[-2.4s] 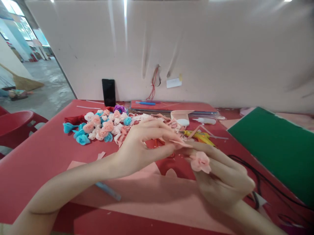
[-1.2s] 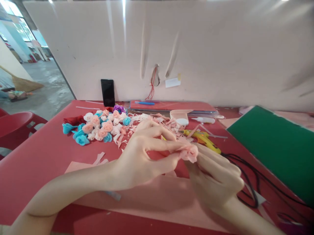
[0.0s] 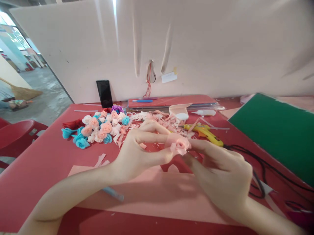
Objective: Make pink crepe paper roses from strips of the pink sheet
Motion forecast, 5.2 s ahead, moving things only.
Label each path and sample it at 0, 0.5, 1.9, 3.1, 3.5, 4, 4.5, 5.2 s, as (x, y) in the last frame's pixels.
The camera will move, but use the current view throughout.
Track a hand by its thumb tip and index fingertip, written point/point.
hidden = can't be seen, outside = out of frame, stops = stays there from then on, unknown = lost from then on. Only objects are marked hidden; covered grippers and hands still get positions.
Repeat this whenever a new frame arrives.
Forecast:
pink crepe paper rose: (181, 146) (177, 135) (178, 145) (169, 155) (169, 156) (167, 159) (164, 164) (177, 157)
pink paper petal: (174, 140) (170, 135) (173, 148) (173, 166) (175, 168) (175, 171) (174, 178) (180, 171)
left hand: (175, 147)/(188, 152) (174, 139)/(182, 145) (180, 150)/(177, 154) (174, 164)/(170, 161) (176, 161)/(174, 166) (179, 168)/(172, 171) (178, 169)/(170, 176) (183, 171)/(184, 159)
right hand: (180, 144)/(179, 152) (180, 142)/(176, 144) (183, 155)/(175, 159) (185, 163)/(178, 172) (187, 164)/(178, 168) (171, 173)/(174, 176) (182, 172)/(176, 181) (172, 171)/(177, 173)

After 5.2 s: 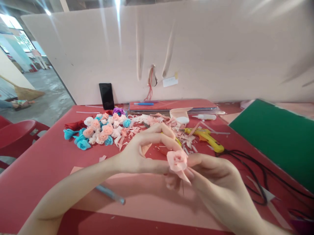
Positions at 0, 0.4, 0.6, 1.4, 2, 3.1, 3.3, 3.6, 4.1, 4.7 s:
pink crepe paper rose: (178, 160) (180, 148) (181, 146) (177, 143) (181, 151) (180, 147) (181, 151) (179, 155) (179, 160) (174, 186)
pink paper petal: (182, 174) (182, 163) (182, 161) (177, 156) hidden hidden hidden hidden hidden hidden
left hand: (184, 174)/(185, 162) (182, 154)/(183, 155) (181, 153)/(181, 156) (170, 150)/(175, 154) (177, 151)/(171, 160) (176, 152)/(177, 157) (176, 153)/(176, 158) (177, 154)/(174, 160) (178, 158)/(176, 166) (171, 172)/(179, 186)
right hand: (173, 174)/(178, 176) (173, 161)/(179, 162) (174, 156)/(178, 161) (170, 161)/(175, 157) (181, 157)/(174, 164) (169, 154)/(167, 166) (171, 155)/(168, 164) (173, 157)/(170, 169) (170, 161)/(170, 173) (183, 177)/(170, 178)

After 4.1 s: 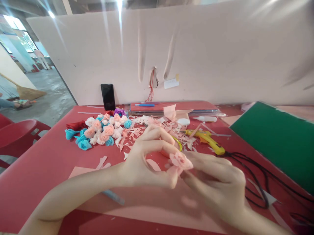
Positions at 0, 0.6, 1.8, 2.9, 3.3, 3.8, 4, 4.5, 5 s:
pink crepe paper rose: (181, 161) (176, 187) (179, 193) (179, 179) (179, 177) (178, 194) (179, 199) (175, 203) (175, 201)
left hand: (179, 160)/(178, 167) (173, 173)/(180, 187) (182, 180)/(176, 190) (179, 202)/(170, 193) (176, 195)/(170, 192) (177, 187)/(173, 186) (177, 194)/(176, 194) (179, 199)/(174, 202) (177, 192)/(172, 198)
right hand: (172, 162)/(171, 174) (185, 178)/(171, 179) (190, 183)/(176, 188) (194, 182)/(183, 186) (198, 180)/(186, 184) (191, 174)/(183, 186) (188, 177)/(180, 189) (179, 180)/(177, 193) (179, 181)/(177, 192)

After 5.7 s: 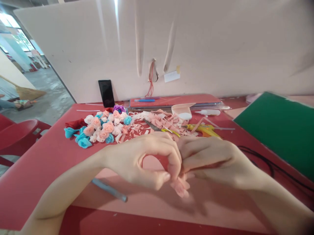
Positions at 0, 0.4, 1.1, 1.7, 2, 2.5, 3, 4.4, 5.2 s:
pink crepe paper rose: (181, 187) (175, 175) (175, 151) (186, 145) (185, 151) (182, 153) (179, 149) (160, 165) (162, 170)
left hand: (163, 170)/(170, 182) (182, 170)/(174, 179) (179, 139)/(182, 146) (183, 153)/(183, 161) (187, 161)/(180, 169) (184, 161)/(190, 171) (177, 156)/(176, 154) (162, 167)/(164, 168) (143, 171)/(147, 173)
right hand: (188, 174)/(179, 182) (179, 172)/(178, 177) (176, 161)/(177, 168) (178, 160)/(182, 162) (176, 163)/(182, 165) (174, 158)/(178, 168) (171, 152)/(172, 162) (158, 167)/(154, 168) (158, 164)/(153, 166)

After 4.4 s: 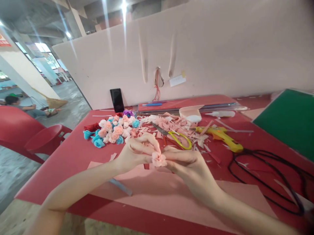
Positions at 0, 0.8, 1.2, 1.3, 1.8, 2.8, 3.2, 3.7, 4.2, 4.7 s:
pink crepe paper rose: (159, 159) (164, 166) (166, 151) (162, 145) (164, 137) (162, 135) (162, 135) (162, 135) (162, 135) hidden
pink paper petal: hidden hidden hidden hidden hidden hidden hidden (182, 167) (180, 164) (178, 154)
left hand: (161, 161)/(162, 162) (149, 170)/(154, 173) (149, 172)/(157, 174) (155, 178)/(163, 180) (185, 173)/(183, 172) (185, 173)/(183, 172) (185, 173)/(182, 172) (180, 160)/(181, 158) (178, 157)/(178, 156) (175, 147)/(173, 143)
right hand: (158, 161)/(154, 161) (160, 161)/(155, 162) (162, 150)/(159, 154) (164, 146)/(160, 149) (169, 140)/(163, 140) (170, 138)/(165, 142) stops

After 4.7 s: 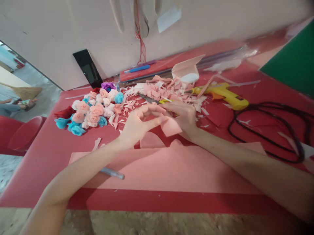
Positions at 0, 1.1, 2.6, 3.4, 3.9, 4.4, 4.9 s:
pink crepe paper rose: hidden (150, 155) (149, 168) (139, 162) (132, 176) (146, 217) (162, 210)
pink paper petal: (171, 127) (140, 123) (121, 131) (124, 137) (136, 148) (136, 185) (144, 187)
left hand: (166, 119)/(164, 115) (110, 110)/(104, 122) (125, 127)/(123, 129) (126, 127)/(130, 131) (141, 139)/(142, 142) (149, 116)/(155, 117) (170, 114)/(180, 117)
right hand: (161, 108)/(157, 113) (156, 142)/(145, 153) (148, 158)/(142, 165) (143, 159)/(137, 165) (132, 168)/(133, 182) (147, 218)/(146, 218) (170, 211)/(161, 207)

